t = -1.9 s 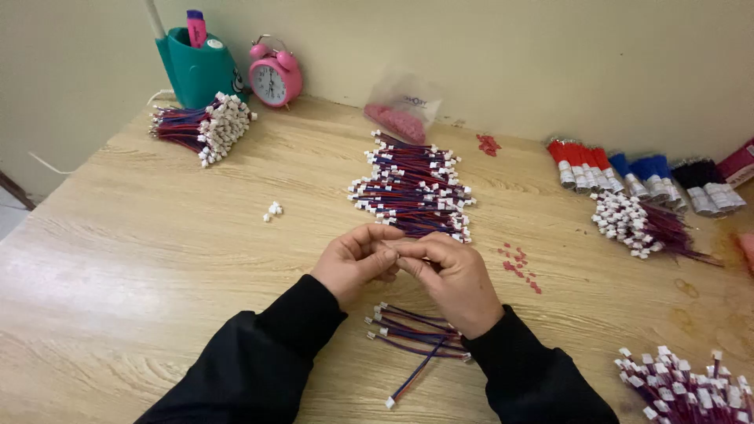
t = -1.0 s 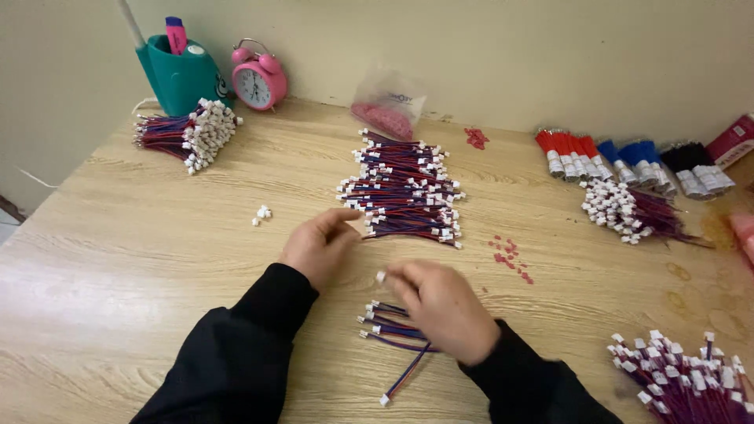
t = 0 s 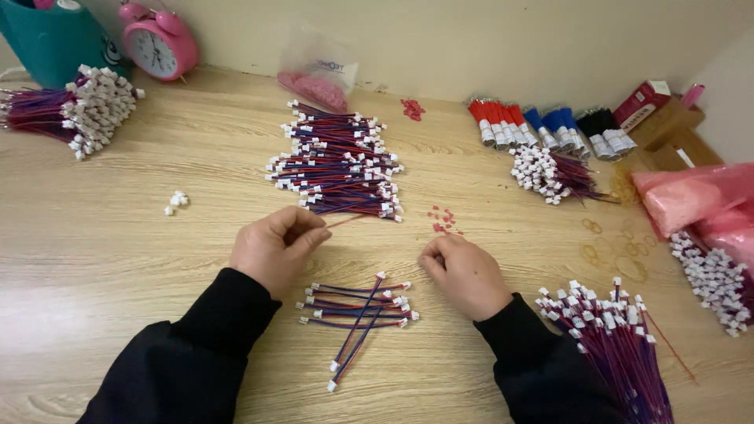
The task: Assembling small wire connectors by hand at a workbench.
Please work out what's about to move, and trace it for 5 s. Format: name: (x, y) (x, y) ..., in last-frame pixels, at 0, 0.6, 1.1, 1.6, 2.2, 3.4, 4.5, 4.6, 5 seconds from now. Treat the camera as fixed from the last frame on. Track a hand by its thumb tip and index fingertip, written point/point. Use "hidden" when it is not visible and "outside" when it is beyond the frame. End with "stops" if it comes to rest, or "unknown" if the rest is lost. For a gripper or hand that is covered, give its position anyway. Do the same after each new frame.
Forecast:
red and blue wire with white connectors: (345, 220) (327, 230) (321, 220) (318, 222) (323, 227) (355, 274) stops
left hand: (323, 234)/(321, 224) (327, 231)/(325, 218) (317, 224)/(315, 209) (320, 224)/(316, 208) (325, 227)/(322, 209) (309, 219)/(306, 208) (305, 223)/(307, 215) stops
right hand: (424, 260)/(424, 259) (343, 234)/(338, 219) (326, 226)/(317, 215) (324, 222)/(322, 217) (321, 229)/(318, 225) (389, 232)/(377, 223) (442, 234)/(431, 223) (411, 241)/(406, 233) (378, 237)/(378, 233)

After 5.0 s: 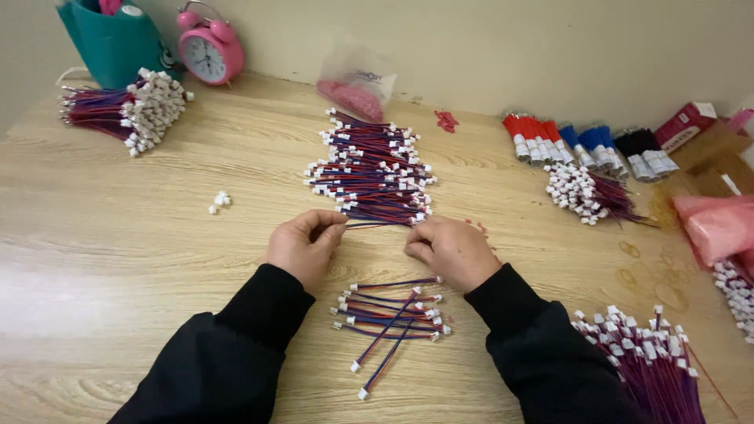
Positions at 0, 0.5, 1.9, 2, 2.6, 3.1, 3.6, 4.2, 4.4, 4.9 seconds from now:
red and blue wire with white connectors: (379, 224) (364, 228) (375, 242) (373, 242) (382, 249) (390, 281) stops
red and blue wire with white connectors: hidden hidden hidden hidden hidden hidden (378, 220) (378, 201) (367, 197) (379, 195)
left hand: (341, 229)/(343, 220) (348, 228)/(350, 218) (369, 242)/(363, 219) (368, 242)/(364, 220) (371, 246)/(368, 222) (330, 214)/(332, 201) (343, 223)/(347, 219) (348, 222)/(355, 218) (336, 213)/(338, 205) (338, 208)/(345, 198)
right hand: (410, 248)/(410, 244) (391, 243)/(385, 230) (371, 243)/(368, 240) (370, 246)/(367, 243) (381, 249)/(373, 244) (383, 253)/(368, 253) (474, 256)/(465, 250) (468, 258)/(475, 263) (467, 255)/(473, 257) (474, 248)/(475, 247)

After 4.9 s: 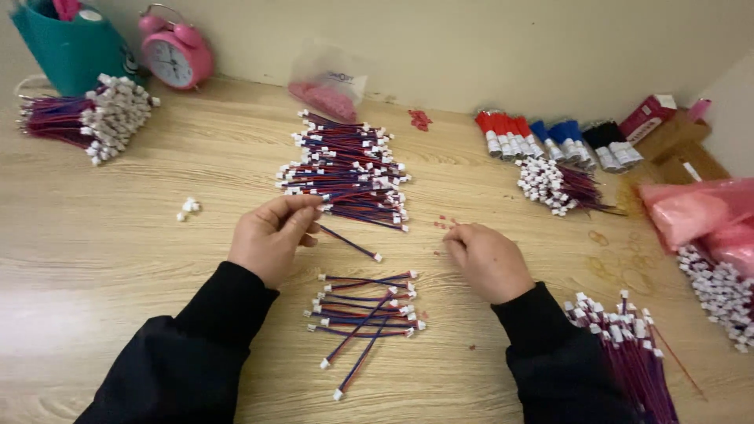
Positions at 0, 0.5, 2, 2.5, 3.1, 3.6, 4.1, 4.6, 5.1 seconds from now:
red and blue wire with white connectors: (352, 196) (370, 220) (369, 234) (356, 236) (355, 236) (355, 236) (358, 232) (371, 279) (371, 279)
left hand: (311, 211)/(318, 200) (335, 221)/(339, 215) (346, 235)/(342, 217) (344, 237)/(342, 215) (344, 236)/(341, 213) (342, 237)/(341, 209) (336, 221)/(336, 198) (312, 232)/(310, 224) (305, 225)/(302, 225)
right hand: (449, 244)/(450, 242) (432, 240)/(441, 244) (349, 238)/(351, 227) (346, 240)/(343, 237) (352, 240)/(348, 235) (358, 241)/(349, 233) (355, 235)/(349, 225) (479, 316)/(474, 304) (423, 319)/(424, 314)

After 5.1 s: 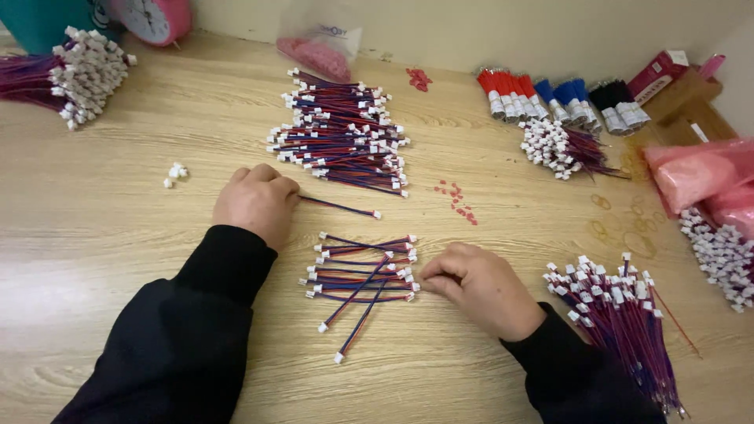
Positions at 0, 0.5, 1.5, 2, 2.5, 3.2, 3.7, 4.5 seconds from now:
red and blue wire with white connectors: (336, 206) (356, 192) (350, 193) (347, 197) (343, 203) (342, 173) (311, 238) hidden
left hand: (298, 192)/(296, 192) (334, 197)/(330, 194) (350, 198)/(352, 189) (345, 210)/(347, 202) (345, 206)/(343, 198) (310, 181)/(309, 171) (279, 162)/(285, 154) (285, 165)/(290, 158)
right hand: (421, 284)/(422, 279) (431, 231)/(434, 237) (350, 204)/(353, 191) (351, 200)/(354, 198) (348, 206)/(343, 193) (365, 186)/(358, 178) (320, 241)/(320, 231) (309, 249)/(319, 246)

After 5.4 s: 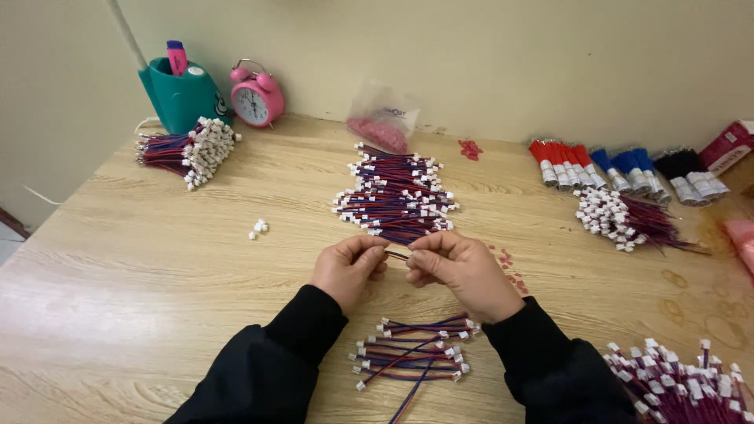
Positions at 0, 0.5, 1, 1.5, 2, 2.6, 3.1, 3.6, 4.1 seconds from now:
red and blue wire with white connectors: (397, 254) (397, 256) (397, 255) (407, 260) (404, 261) (404, 263) (404, 316) stops
left hand: (379, 249)/(383, 241) (383, 252)/(385, 243) (387, 254)/(382, 238) (394, 259)/(389, 241) (394, 260)/(390, 241) (395, 265)/(393, 237) (370, 239)/(383, 227) (379, 253)/(380, 243) (377, 254)/(373, 244)
right hand: (413, 255)/(410, 247) (409, 264)/(409, 252) (404, 264)/(402, 252) (399, 262)/(397, 255) (397, 264)/(395, 258) (403, 271)/(394, 261) (502, 242)/(492, 232) (542, 317)/(535, 308) (534, 301)/(536, 300)

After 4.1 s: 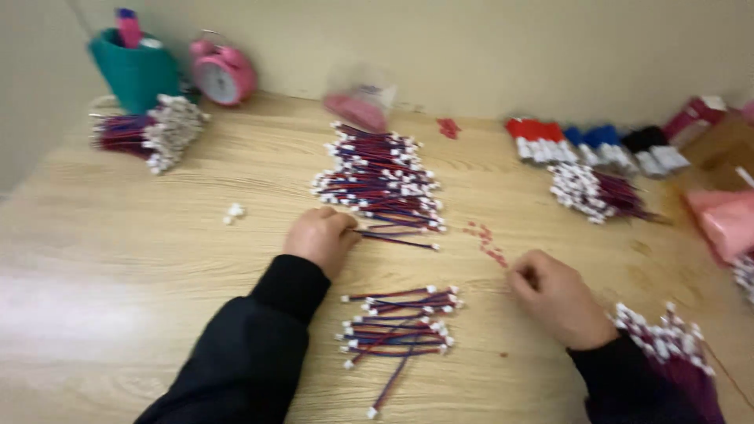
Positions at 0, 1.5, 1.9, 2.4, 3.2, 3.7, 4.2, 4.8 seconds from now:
red and blue wire with white connectors: (389, 233) (382, 231) (378, 236) (380, 236) (382, 239) (381, 234) (389, 240) (387, 292)
red and blue wire with white connectors: (398, 241) (398, 241) (398, 241) (398, 241) (398, 241) (398, 241) (398, 241) (383, 240)
left hand: (357, 235)/(353, 224) (376, 227)/(378, 235) (373, 227)/(373, 237) (373, 227)/(374, 235) (375, 229)/(375, 239) (374, 225)/(375, 236) (380, 234)/(379, 242) (356, 238)/(356, 221)
right hand: (510, 274)/(513, 272) (381, 234)/(378, 228) (378, 233)/(378, 228) (384, 235)/(373, 227) (386, 235)/(374, 229) (388, 234)/(378, 227) (390, 240)/(381, 233) (413, 237)/(397, 224)

